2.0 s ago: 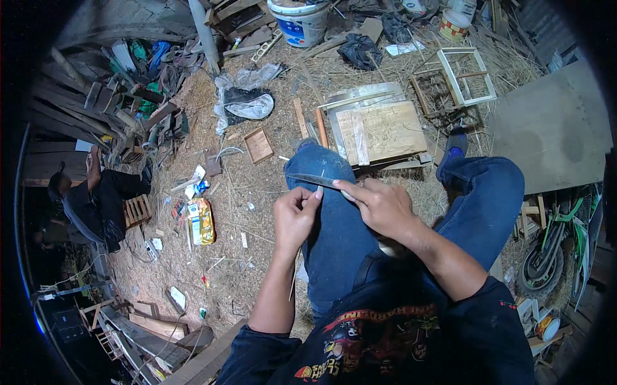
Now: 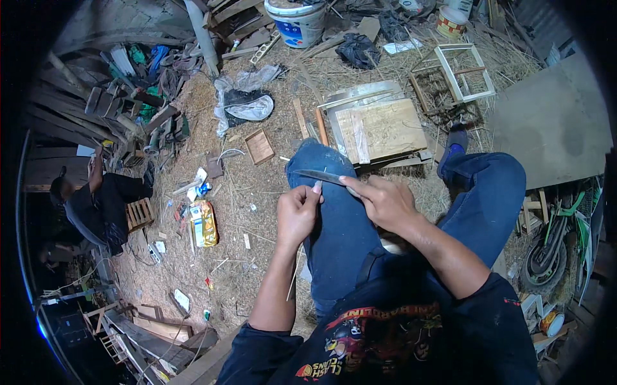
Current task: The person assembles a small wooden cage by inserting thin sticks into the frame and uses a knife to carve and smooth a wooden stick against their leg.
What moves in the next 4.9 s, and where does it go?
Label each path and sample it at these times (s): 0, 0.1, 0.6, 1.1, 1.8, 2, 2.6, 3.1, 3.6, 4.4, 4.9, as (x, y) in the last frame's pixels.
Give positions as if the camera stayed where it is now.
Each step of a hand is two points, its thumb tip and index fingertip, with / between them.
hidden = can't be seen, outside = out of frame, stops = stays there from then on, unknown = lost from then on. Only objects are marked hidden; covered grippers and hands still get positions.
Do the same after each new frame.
knife with steel blade: (331, 178) (334, 171) (334, 173) (328, 176) (335, 158) (323, 173) (337, 135) (337, 127) (324, 164) (331, 173) (325, 188)
thin wooden stick: (306, 231) (304, 233) (302, 232) (297, 229) (297, 227) (297, 229) (309, 229) (322, 213) (315, 214) (320, 210) (321, 208)
left hand: (318, 185)/(319, 203) (317, 185)/(318, 203) (314, 183)/(318, 202) (313, 181)/(317, 202) (311, 179)/(314, 200) (312, 182)/(314, 202) (321, 186)/(326, 204) (321, 219)/(325, 225) (314, 219)/(319, 227) (316, 218)/(323, 226) (319, 217)/(323, 224)
right hand: (359, 191)/(344, 179) (359, 187)/(346, 175) (359, 188)/(345, 175) (355, 190)/(341, 179) (356, 178)/(343, 165) (352, 187)/(338, 175) (333, 162)/(334, 166) (333, 142)/(337, 148) (351, 179)/(336, 162) (361, 191)/(342, 175) (359, 200)/(340, 182)

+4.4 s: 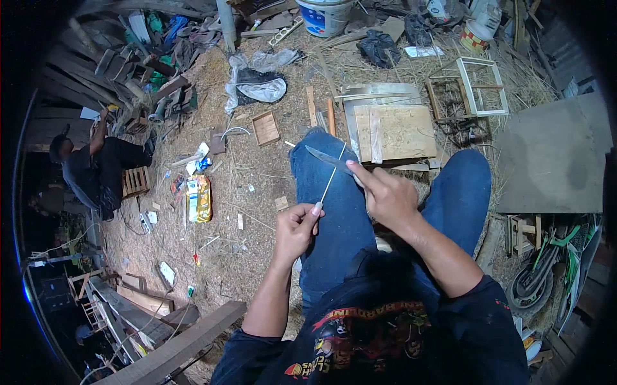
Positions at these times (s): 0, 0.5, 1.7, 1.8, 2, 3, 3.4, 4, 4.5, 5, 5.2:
knife with steel blade: (338, 164) (331, 178) (345, 150) (346, 149) (344, 150) (339, 167) (332, 179) (328, 185) (322, 202) (331, 186) (332, 183)
right hand: (366, 186)/(350, 167) (363, 194)/(347, 174) (356, 155)/(364, 158) (358, 155)/(363, 157) (354, 157)/(359, 157) (354, 173)/(360, 177) (349, 185)/(354, 187) (349, 190)/(353, 190) (342, 202)/(348, 204) (351, 194)/(357, 197) (351, 191)/(357, 194)

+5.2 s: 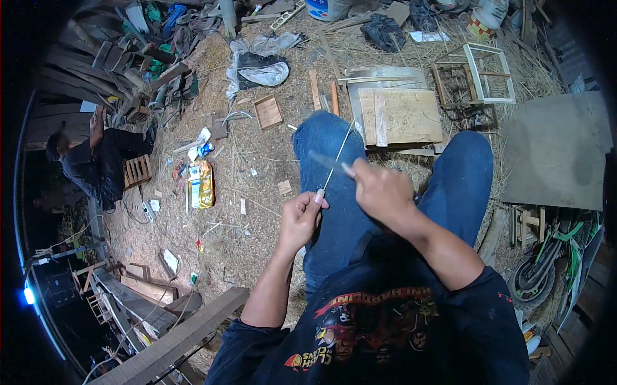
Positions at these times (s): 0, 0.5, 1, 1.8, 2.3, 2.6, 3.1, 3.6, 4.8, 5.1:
knife with steel blade: (336, 166) (346, 138) (347, 134) (348, 171) (338, 167) (342, 168) (335, 182) (344, 160) (332, 193) (339, 181)
right hand: (356, 173)/(363, 177) (363, 147)/(369, 149) (364, 146)/(366, 148) (365, 175)/(369, 175) (358, 173)/(364, 177) (360, 175)/(366, 176) (354, 190)/(359, 191) (361, 167)/(366, 170) (352, 200)/(357, 200) (355, 187)/(361, 188)

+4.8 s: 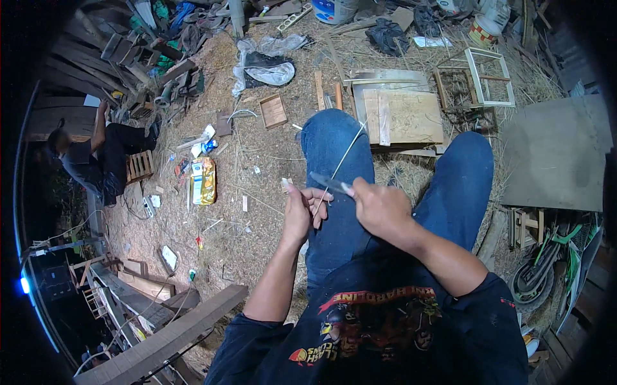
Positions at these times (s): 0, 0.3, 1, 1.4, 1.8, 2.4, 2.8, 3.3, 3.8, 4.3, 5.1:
knife with steel blade: (337, 186) (344, 174) (335, 166) (340, 156) (343, 157) (375, 124) (360, 123) (353, 141) (352, 128) (352, 142) (353, 149)
thin wooden stick: (335, 173) (337, 167) (343, 163) (340, 166) (339, 168) (338, 168) (339, 185) (332, 179) (329, 177) stops
left hand: (284, 182)/(328, 199) (327, 188)/(326, 201) (324, 192)/(320, 191) (320, 189)/(317, 192) (290, 179)/(289, 189) (324, 186)/(320, 185) (342, 179)/(341, 180) (333, 168)/(336, 177) (331, 171)/(330, 177) stops
right hand: (356, 192)/(362, 193) (359, 180)/(365, 182) (341, 173)/(354, 168) (336, 167)/(355, 161) (336, 167)/(357, 160) (360, 135)/(364, 141) (346, 134)/(351, 146) (365, 141)/(373, 147) (364, 132)/(373, 137) (365, 146)/(372, 150) (368, 155)/(375, 160)

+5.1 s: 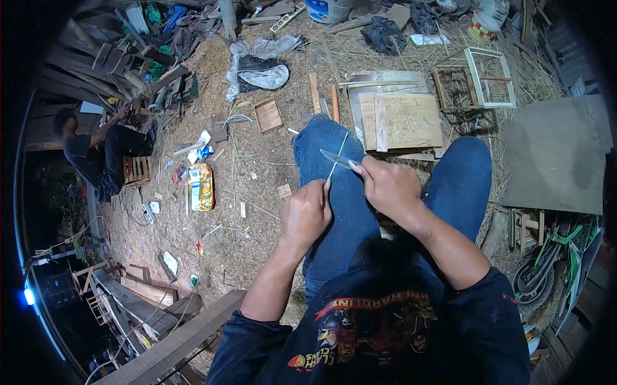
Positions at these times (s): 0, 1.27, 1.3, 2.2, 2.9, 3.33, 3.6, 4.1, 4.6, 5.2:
knife with steel blade: (347, 163) (345, 166) (343, 172) (341, 181) (334, 184) (332, 192) (338, 176) (332, 201) stops
thin wooden stick: (325, 188) (329, 190) (329, 190) (326, 189) (326, 190) (328, 188) (326, 187) (330, 188) (350, 185) (353, 176)
left hand: (327, 187)/(323, 187) (326, 194)/(324, 203) (326, 195)/(324, 203) (324, 191)/(327, 201) (317, 206)/(322, 214) (320, 202)/(325, 212) (314, 214)/(317, 223) (319, 210)/(324, 219) (349, 172)/(338, 161) (354, 182)/(346, 175)
right hand: (363, 169)/(370, 174) (362, 171)/(369, 176) (361, 174)/(368, 178) (358, 184)/(366, 187) (354, 186)/(360, 188) (350, 193)/(357, 198) (354, 183)/(361, 186) (348, 204)/(355, 207) (343, 202)/(354, 201) (348, 203)/(357, 202)

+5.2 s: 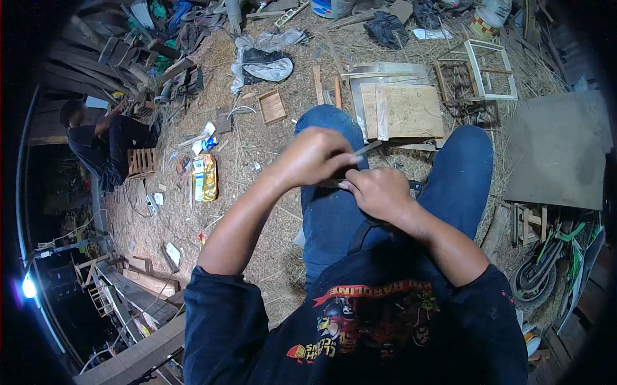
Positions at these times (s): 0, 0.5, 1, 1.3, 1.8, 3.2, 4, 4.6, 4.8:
knife with steel blade: (333, 184) (366, 173) (369, 145) (359, 136) (356, 130) (333, 154) (340, 131) (355, 124) (349, 120)
thin wooden stick: (353, 156) (296, 146) (322, 185) (337, 186) (322, 160) (334, 162) stops
left hand: (353, 162)/(345, 155) (260, 121)/(264, 127) (272, 193)/(277, 185) (323, 203)/(324, 199) (318, 172)/(323, 171) (332, 173)/(333, 174) stops
right hand: (349, 185)/(358, 184) (351, 190)/(358, 191) (362, 154)/(377, 166) (351, 155)/(369, 160) (365, 145)/(359, 122) (366, 162)/(346, 152) (369, 142)/(352, 130) (368, 138)/(359, 124) (367, 130)/(352, 110)

